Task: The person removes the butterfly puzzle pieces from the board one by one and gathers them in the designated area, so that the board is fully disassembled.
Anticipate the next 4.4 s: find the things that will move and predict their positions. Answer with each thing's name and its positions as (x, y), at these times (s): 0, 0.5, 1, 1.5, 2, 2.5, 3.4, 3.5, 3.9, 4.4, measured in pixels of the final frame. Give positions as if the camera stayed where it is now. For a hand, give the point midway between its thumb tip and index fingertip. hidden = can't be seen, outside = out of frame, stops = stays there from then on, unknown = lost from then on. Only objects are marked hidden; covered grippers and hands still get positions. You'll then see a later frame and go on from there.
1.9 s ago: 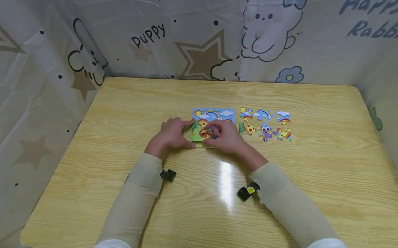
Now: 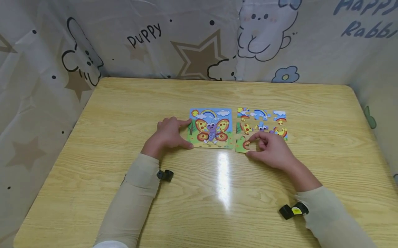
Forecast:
right hand: (245, 147) (247, 149) (239, 144) (224, 139) (215, 136) (214, 138) (214, 137) (214, 137) (212, 139) (211, 140)

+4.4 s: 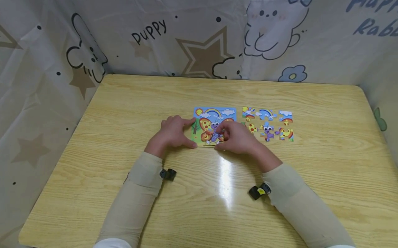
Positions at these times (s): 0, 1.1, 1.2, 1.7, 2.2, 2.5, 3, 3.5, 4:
puzzle piece with purple butterfly lower body: (213, 139) (240, 145) (243, 145) (256, 147) (267, 148) stops
right hand: (215, 140) (241, 147) (244, 147) (256, 148) (266, 149) (268, 150) (270, 151) (262, 144) (243, 140)

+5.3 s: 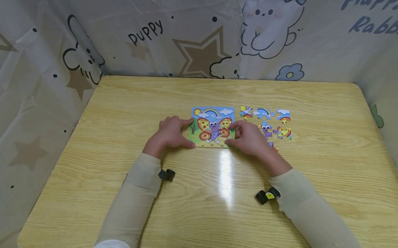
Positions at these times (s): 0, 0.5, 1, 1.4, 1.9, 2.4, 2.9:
corner puzzle piece with round orange wing spot: (227, 136) (227, 136) (230, 137) (238, 135) (255, 138) (269, 141) (280, 147)
right hand: (226, 135) (225, 136) (229, 136) (238, 136) (255, 139) (268, 142) (279, 147)

